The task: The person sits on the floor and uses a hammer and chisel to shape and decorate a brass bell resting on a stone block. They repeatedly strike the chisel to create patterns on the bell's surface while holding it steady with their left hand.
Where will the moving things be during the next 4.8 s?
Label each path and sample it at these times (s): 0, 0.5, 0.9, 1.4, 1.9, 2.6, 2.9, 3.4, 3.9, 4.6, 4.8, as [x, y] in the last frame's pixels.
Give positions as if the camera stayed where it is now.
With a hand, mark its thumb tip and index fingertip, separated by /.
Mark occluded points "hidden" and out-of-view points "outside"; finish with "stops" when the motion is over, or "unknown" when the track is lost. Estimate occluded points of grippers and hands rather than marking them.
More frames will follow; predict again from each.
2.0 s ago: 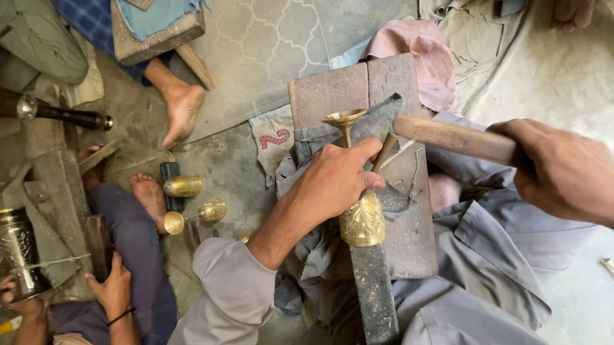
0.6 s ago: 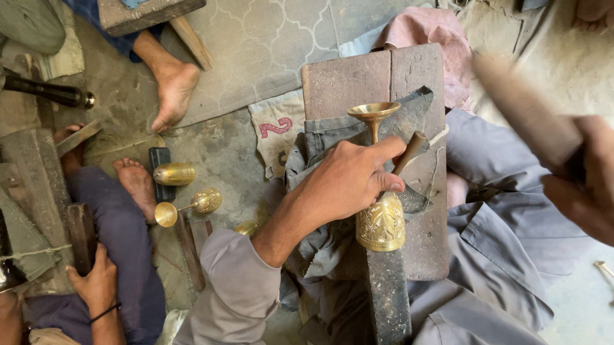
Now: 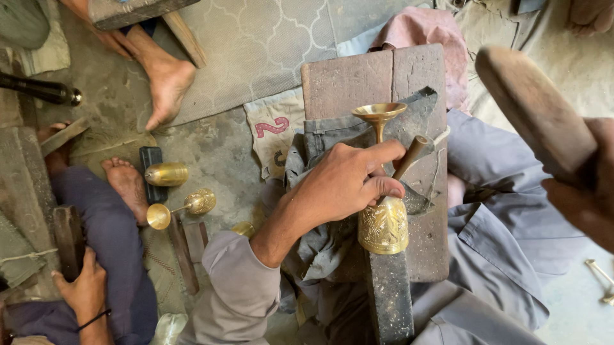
engraved brass bell-shaped goblet: [383, 218] [381, 220] [377, 219] [379, 200] [379, 200] [360, 203] [361, 206] [363, 206] [368, 208] [365, 207] [364, 204]
wooden mallet stick: [542, 117] [510, 150] [539, 121] [433, 225] [424, 177] [475, 113] [487, 139] [481, 106] [466, 126] [505, 142] [514, 93]
small metal chisel: [409, 158] [409, 163] [403, 164] [330, 199] [325, 169] [384, 132] [388, 137] [391, 139] [394, 139] [388, 136] [380, 134]
left hand: [405, 188]/[401, 161] [403, 186]/[401, 162] [397, 187]/[395, 161] [348, 212]/[341, 200] [348, 187]/[334, 177] [388, 159]/[375, 136] [389, 164]/[376, 145] [391, 166]/[378, 146] [395, 165]/[384, 148] [386, 164]/[382, 141] [384, 157]/[373, 136]
right hand: [554, 177]/[571, 125] [572, 180]/[554, 133] [584, 186]/[560, 135] [431, 265]/[415, 227] [419, 204]/[405, 176] [488, 153]/[490, 108] [501, 163]/[490, 126] [494, 157]/[499, 118] [505, 167]/[495, 130] [498, 161]/[490, 124] [509, 132]/[527, 112]

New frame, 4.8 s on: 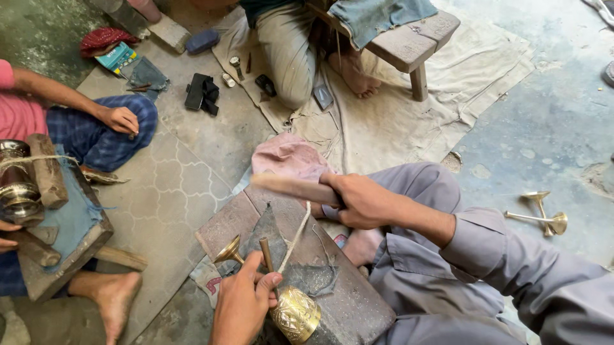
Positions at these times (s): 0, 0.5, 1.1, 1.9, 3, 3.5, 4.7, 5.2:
engraved brass bell-shaped goblet: [293, 311] [299, 309] [302, 308] [311, 308] [315, 311] [316, 299] [303, 254] [406, 273]
wooden mallet stick: [312, 192] [290, 203] [299, 217] [300, 195] [354, 207] [444, 225] outside outside
small metal chisel: [268, 258] [274, 256] [272, 261] [276, 263] [272, 280] outside outside hidden
dark stone block: [324, 337] [324, 337] [324, 337] [324, 337] [324, 337] [324, 337] outside [374, 302]
left hand: [278, 271]/[266, 261] [279, 275]/[272, 267] [280, 280]/[269, 271] [285, 280]/[273, 273] [277, 292]/[270, 279] outside outside [441, 329]/[432, 323]
right hand: [325, 211]/[329, 193] [347, 216]/[330, 193] [355, 211]/[339, 193] [360, 209]/[340, 189] [396, 212]/[391, 193] [467, 255]/[472, 232] [312, 262]/[313, 257] [432, 293]/[404, 269]

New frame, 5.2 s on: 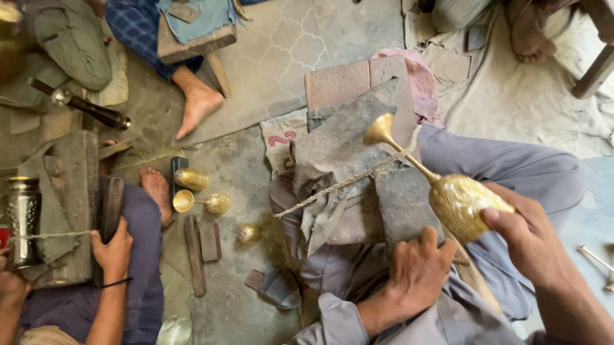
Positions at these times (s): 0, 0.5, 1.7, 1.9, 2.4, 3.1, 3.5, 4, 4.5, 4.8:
engraved brass bell-shaped goblet: [459, 200] [447, 221] [394, 200] [388, 199] [382, 188] [369, 184] [369, 184] [369, 184] [367, 187] [364, 191]
wooden mallet stick: [472, 273] [472, 273] [472, 273] [472, 273] [472, 273] [444, 220] [435, 209] [419, 195] [423, 207] [446, 185]
small metal chisel: hidden hidden [315, 128] [317, 155] [339, 176] [295, 149] [274, 193] [287, 147] [361, 98] [373, 108]
dark stone block: [407, 211] [370, 192] stops
grey rag: [341, 149] [344, 137] [346, 101] [337, 84] stops
pale speckled stone slab: hidden hidden [369, 61] [364, 49] stops
rope loop: [345, 182] [345, 182] [345, 182] [355, 143] [351, 139] [351, 139] [343, 149] [368, 129] stops
left hand: [448, 261]/[445, 253] [324, 174]/[314, 157] [321, 122]/[318, 119] [324, 150]/[318, 141] [348, 175]/[342, 172] [309, 154]/[305, 154] [289, 199]/[283, 197] [305, 148]/[296, 150] [366, 114]/[359, 91] [367, 122]/[370, 103]
right hand: [489, 210]/[466, 190] [460, 238]/[453, 208] [389, 222]/[409, 184] [382, 224]/[401, 183] [372, 208]/[393, 175] [418, 195]/[425, 189] [398, 91]/[425, 68] [410, 215]/[429, 195] [424, 238]/[444, 227] [438, 215]/[459, 196]

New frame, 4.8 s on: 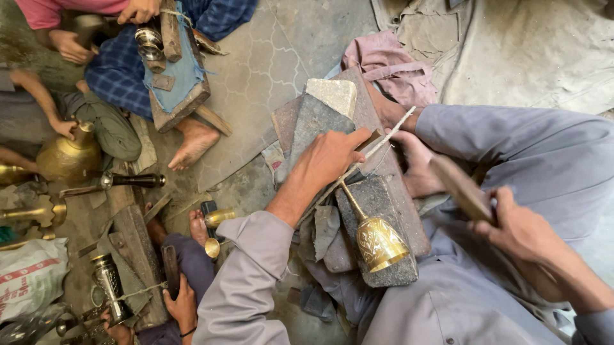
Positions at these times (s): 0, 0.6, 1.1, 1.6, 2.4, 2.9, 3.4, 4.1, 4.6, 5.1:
engraved brass bell-shaped goblet: [378, 238] [381, 242] [386, 246] [391, 242] [405, 241] [411, 235] [410, 237] [415, 237] [421, 237] [422, 239]
wooden mallet stick: [472, 199] [433, 150] [437, 180] [455, 183] [468, 164] [399, 122] [395, 107] [423, 147] [450, 180] [435, 157]
small metal chisel: [368, 141] [356, 146] [376, 158] [368, 146] [376, 150] [343, 157] [351, 150] [362, 154] [381, 159] [360, 155]
left hand: [366, 157]/[363, 137] [359, 162]/[350, 144] [368, 165]/[370, 157] [368, 160]/[368, 144] [369, 162]/[372, 146] [357, 160]/[345, 157] [362, 160]/[348, 143] [362, 159]/[364, 143] [373, 166]/[377, 156] [367, 167]/[357, 149]
right hand: [474, 225]/[495, 196] [446, 168]/[436, 129] [455, 204]/[456, 161] [475, 207]/[467, 166] [476, 170]/[483, 133] [426, 108]/[422, 91] [457, 123]/[448, 86] [465, 133]/[446, 103] [482, 184]/[490, 154] [488, 166]/[482, 122]

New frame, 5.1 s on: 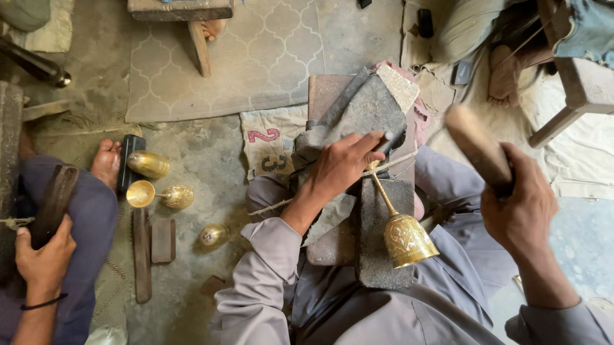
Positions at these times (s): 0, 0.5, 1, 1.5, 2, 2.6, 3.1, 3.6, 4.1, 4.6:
wooden mallet stick: [485, 155] [445, 129] [465, 141] [443, 141] [489, 155] [441, 211] [439, 232] [479, 202] [481, 152] [507, 124]
small metal chisel: [383, 143] [356, 150] [359, 154] [354, 165] [379, 154] [341, 186] [330, 181] [405, 125] [410, 134] [378, 132]
left hand: [383, 156]/[382, 136] [368, 156]/[361, 149] [368, 159]/[363, 154] [362, 163]/[355, 162] [370, 154]/[382, 147] [352, 182]/[352, 176] [348, 176]/[344, 171] [402, 142]/[404, 116] [402, 147]/[412, 128] [392, 139]/[380, 126]
right hand: [490, 185]/[508, 148] [456, 124]/[435, 107] [452, 133]/[435, 112] [443, 133]/[421, 113] [487, 156]/[474, 124] [445, 241]/[457, 212] [418, 251]/[416, 234] [462, 221]/[471, 188] [489, 179]/[505, 145] [507, 126]/[498, 93]

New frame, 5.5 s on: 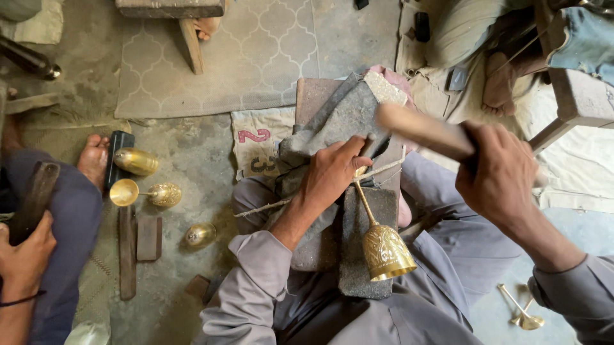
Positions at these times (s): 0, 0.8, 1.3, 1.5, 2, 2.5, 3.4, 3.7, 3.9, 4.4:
engraved brass bell-shaped goblet: [385, 246] [393, 245] [392, 249] [394, 249] [393, 251] [390, 253] [391, 251] [398, 249] stops
wooden mallet stick: [451, 142] [458, 186] [484, 170] [528, 152] [467, 136] [440, 122] [458, 138] [474, 142] [474, 149] [480, 189]
small metal chisel: [366, 147] [394, 164] [373, 150] [382, 154] [354, 165] [357, 156] [355, 160] [386, 161] [388, 164] [363, 182]
left hand: [373, 160]/[364, 144] [377, 158]/[393, 159] [376, 162]/[374, 147] [371, 160]/[382, 150] [361, 170]/[359, 163] [364, 165]/[356, 154] [363, 166]/[358, 159] [375, 164]/[382, 158] [371, 166]/[381, 162] [361, 175]/[367, 168]
right hand: [467, 150]/[468, 121] [459, 204]/[479, 185] [477, 197]/[500, 172] [475, 186]/[498, 160] [452, 133]/[443, 118] [465, 145]/[461, 123] [460, 138]/[446, 119] [484, 174]/[478, 151] [485, 175]/[483, 154] [475, 183]/[472, 165]

